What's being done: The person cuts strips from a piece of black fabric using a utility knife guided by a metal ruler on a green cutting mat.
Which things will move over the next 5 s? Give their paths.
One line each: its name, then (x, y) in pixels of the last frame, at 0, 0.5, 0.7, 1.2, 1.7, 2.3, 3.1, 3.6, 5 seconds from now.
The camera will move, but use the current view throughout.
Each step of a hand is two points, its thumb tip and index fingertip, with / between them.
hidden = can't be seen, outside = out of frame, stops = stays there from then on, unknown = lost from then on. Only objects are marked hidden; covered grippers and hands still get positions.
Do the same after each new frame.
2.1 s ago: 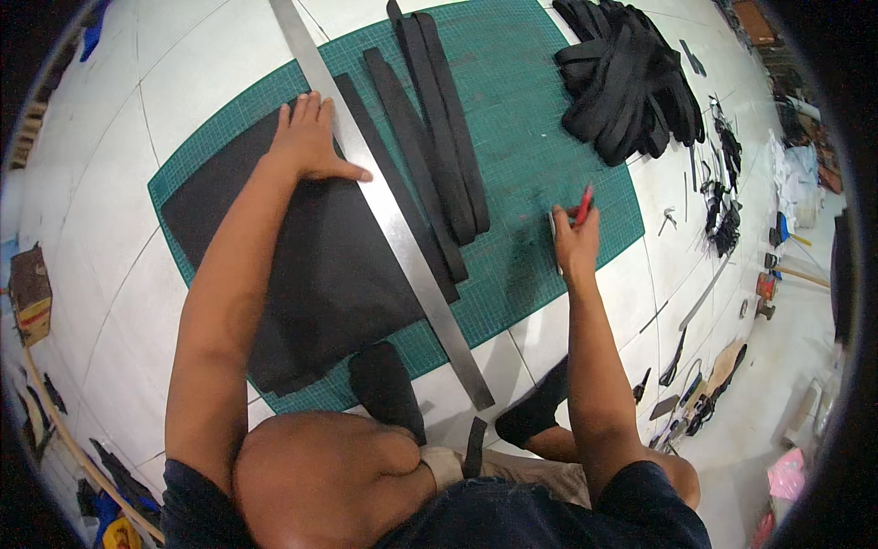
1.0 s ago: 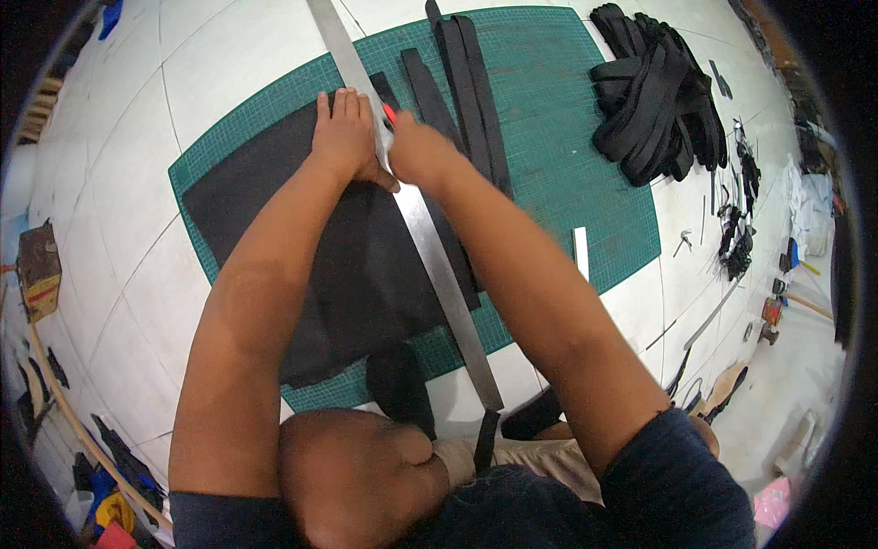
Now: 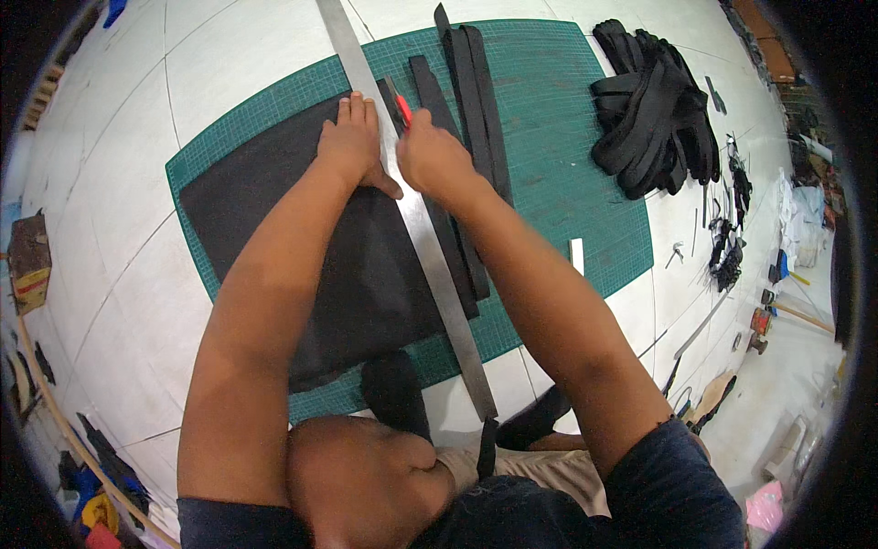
red utility knife: (402, 106) (383, 96) (388, 111) (487, 357) (486, 364) (473, 351) (449, 346) (570, 278) (482, 308)
long metal ruler: (413, 210) (411, 213) (410, 213) (411, 218) (395, 192) (398, 188) (381, 178) (387, 202) hidden
small white spacer bar: (576, 257) (576, 257) (576, 257) (576, 257) (576, 257) (576, 257) (576, 257) (576, 257) (463, 328)
black fabric strip: (449, 247) (449, 247) (449, 247) (449, 247) (467, 207) (442, 197) stops
left hand: (390, 197)/(363, 98) (388, 200)/(367, 101) (388, 196)/(365, 98) (383, 189)/(362, 94) (375, 85)/(365, 67) (372, 84)/(351, 62) (362, 141)/(345, 108) (367, 177)/(342, 111) unknown
right hand: (405, 139)/(422, 131) (379, 116)/(398, 112) (391, 139)/(406, 129) (500, 388)/(507, 378) (484, 385)/(493, 377) (459, 375)/(478, 359) (447, 370)/(462, 346) (552, 283)/(568, 281) (459, 327)/(474, 318)

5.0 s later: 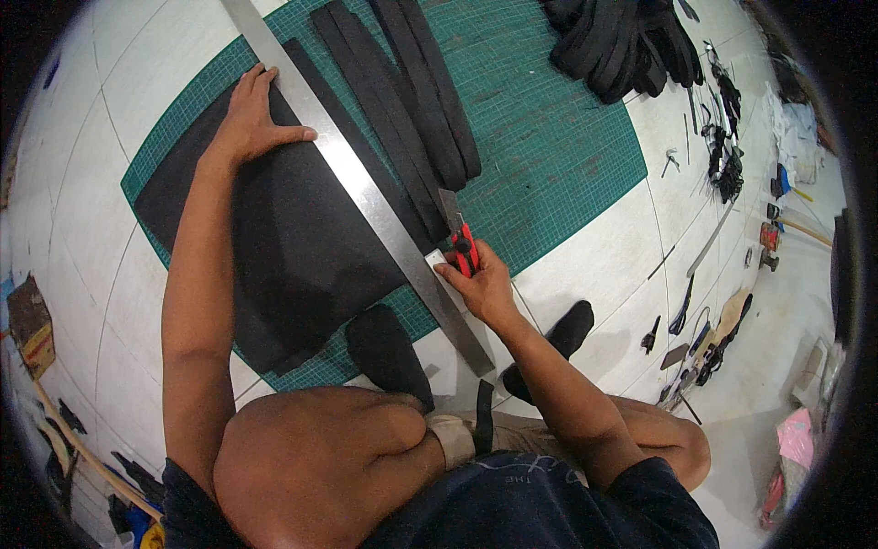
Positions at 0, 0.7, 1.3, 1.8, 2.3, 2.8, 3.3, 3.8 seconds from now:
red utility knife: (462, 244) (484, 207) (319, 17) (313, 23) (512, 100) (395, 80) (295, 63) (395, 202)
long metal ruler: hidden (333, 147) (328, 129) (335, 146) (342, 162) stops
small white spacer bar: (440, 269) (445, 259) (313, 74) (313, 76) (479, 157) (546, 179) stops
right hand: (439, 269)/(456, 257) (444, 241)/(463, 221) (304, 58)/(330, 37) (299, 63)/(325, 47) (475, 133)/(492, 122) (395, 114)/(412, 103) (302, 90)/(320, 75) (411, 238)/(422, 220)

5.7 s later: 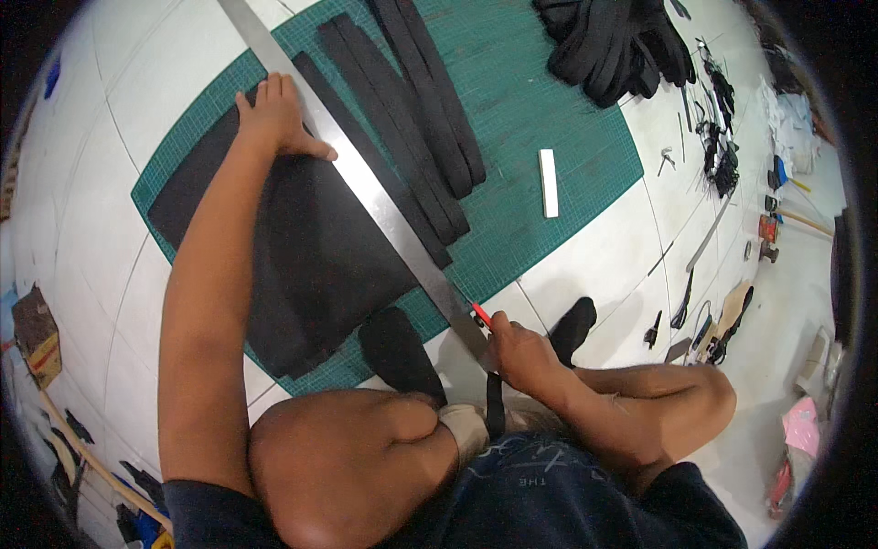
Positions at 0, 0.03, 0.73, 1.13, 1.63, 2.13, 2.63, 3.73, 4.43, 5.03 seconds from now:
red utility knife: (479, 313) (480, 307) (479, 304) (457, 297) (436, 311) (511, 232) (528, 205) (458, 256) (500, 238) (339, 101)
long metal ruler: (359, 178) (357, 178) (338, 175) (339, 160) (324, 156) (333, 171) hidden (347, 190) (347, 176) (345, 173)
small white spacer bar: (549, 183) (549, 183) (549, 183) (549, 183) (549, 183) (549, 183) (505, 230) (436, 280) (472, 279) hidden
black fabric strip: (376, 162) (376, 162) (376, 143) stops
left hand: (326, 156)/(285, 73) (323, 153)/(280, 71) (308, 43)/(295, 33) (295, 89)/(266, 71) (298, 120)/(271, 85) (300, 134)/(269, 88) unknown
right hand: (492, 337)/(503, 326) (490, 332)/(503, 321) (481, 329)/(490, 322) (450, 327)/(468, 306) (440, 336)/(451, 306) (491, 249)/(510, 239) (497, 228)/(513, 227) (433, 279)/(453, 259) (469, 258)/(487, 246) (354, 137)/(366, 122)

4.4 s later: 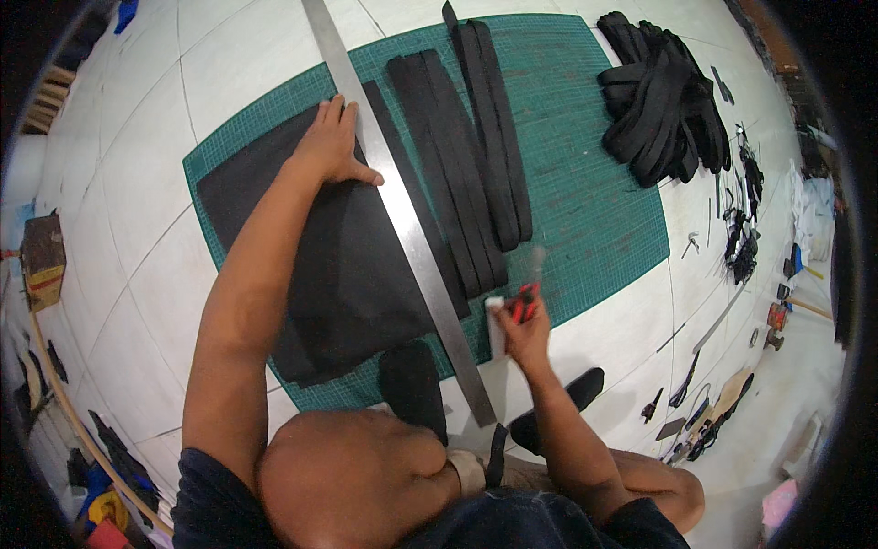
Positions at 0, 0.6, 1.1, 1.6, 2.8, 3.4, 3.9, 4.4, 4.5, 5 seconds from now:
red utility knife: (528, 295) (412, 134) (373, 103) (462, 319) (374, 107) (496, 351) (503, 346) (493, 343) (491, 344) (477, 320)
long metal ruler: (398, 206) (397, 203) (400, 203) (403, 221) (403, 209) (396, 219) (384, 213) (389, 201) (401, 201) (470, 197)
small white spacer bar: (495, 328) hidden hidden (541, 302) stops
left hand: (375, 185)/(349, 104) (377, 196)/(351, 108) (379, 198)/(354, 106) (377, 196)/(353, 102) (378, 199)/(356, 105) (372, 194)/(349, 104) (369, 95)/(359, 83) (364, 79)/(354, 68) (368, 78)/(357, 54) (294, 231)/(277, 211)
right hand: (497, 308)/(514, 300) (418, 172)/(431, 160) (377, 129)/(392, 119) (473, 350)/(483, 337) (377, 139)/(393, 132) (500, 384)/(511, 376) (502, 372)/(512, 367) (492, 368)/(501, 364) (489, 371)/(497, 364) (470, 359)/(482, 337)

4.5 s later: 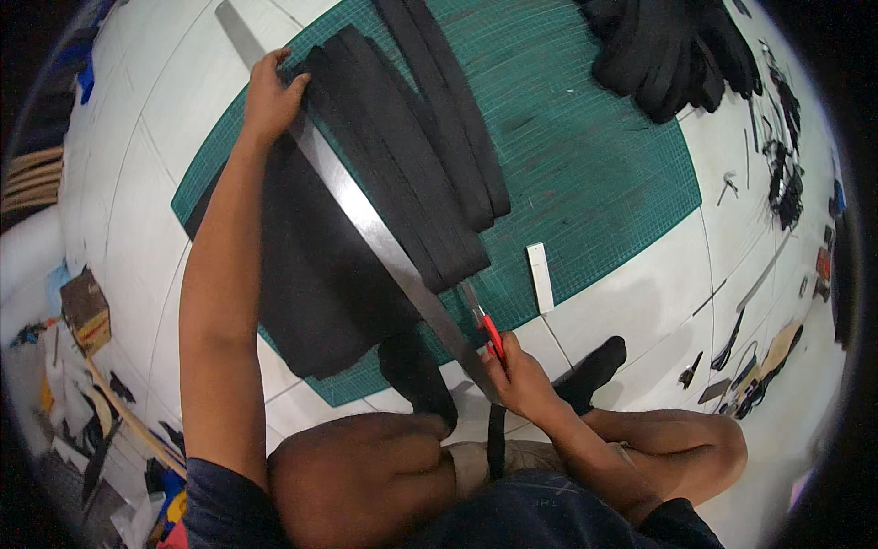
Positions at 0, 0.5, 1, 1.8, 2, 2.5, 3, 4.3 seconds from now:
red utility knife: (488, 327) (460, 310) (401, 355) (388, 331) (425, 314) (458, 331) (455, 337) (474, 291)
long metal ruler: (350, 202) (361, 220) (361, 220) (361, 220) (350, 223) (327, 193) (301, 193) hidden
small white spacer bar: (540, 277) (540, 277) (540, 277) (540, 277) (540, 277) (540, 277) (540, 277) (444, 318)
left hand: (300, 72)/(282, 53) (266, 251)/(249, 235) (263, 389)/(242, 375) (285, 286)/(268, 255) (297, 231)/(276, 187) (310, 162)/(284, 115) (312, 173)/(286, 110) unknown
right hand: (486, 357)/(497, 346) (453, 353)/(470, 326) (400, 397)/(414, 369) (395, 365)/(408, 338) (423, 343)/(442, 319) (453, 359)/(475, 333) (448, 356)/(461, 335) (450, 309)/(472, 295)

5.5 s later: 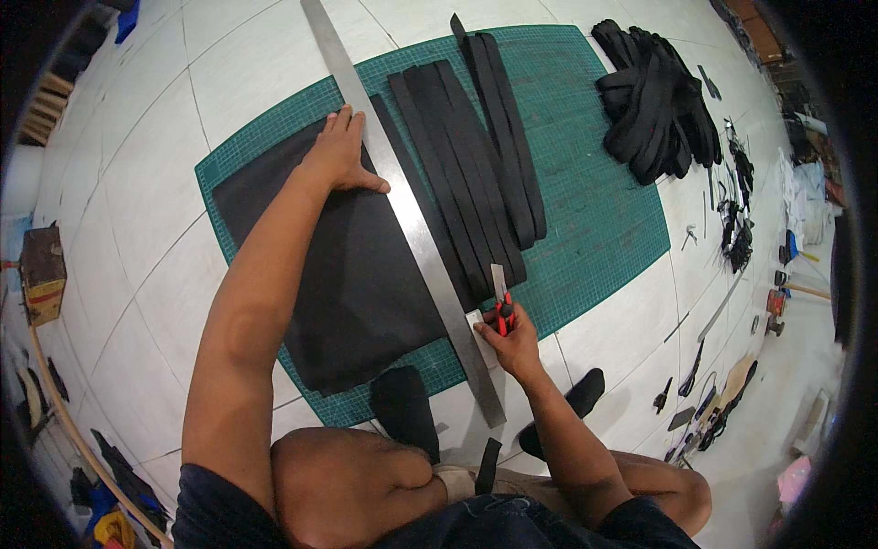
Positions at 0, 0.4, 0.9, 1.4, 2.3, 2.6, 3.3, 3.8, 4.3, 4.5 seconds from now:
red utility knife: (503, 307) (503, 309) (501, 312) (536, 302) (384, 114) (380, 112) (503, 355) (385, 115) (388, 123) (439, 234)
long metal ruler: (405, 207) (405, 208) (404, 210) (410, 210) (410, 219) (411, 220) (419, 237) (416, 226) stops
small white spacer bar: (481, 339) (483, 339) (483, 338) (508, 334) hidden hidden (544, 314) stops
left hand: (383, 193)/(357, 112) (384, 194)/(365, 111) (383, 193)/(359, 116) (383, 192)/(365, 112) (393, 219)/(370, 132) (393, 222)/(369, 131) (390, 215)/(365, 125) (393, 220)/(367, 129) (393, 222)/(371, 130) (394, 214)/(368, 123)
right hand: (479, 326)/(496, 318) (480, 326)/(496, 318) (479, 326)/(497, 320) (507, 316)/(522, 308) (381, 141)/(401, 135) (379, 139)/(397, 129) (511, 381)/(519, 371) (388, 147)/(406, 139) (386, 157)/(406, 145) (450, 268)/(458, 252)

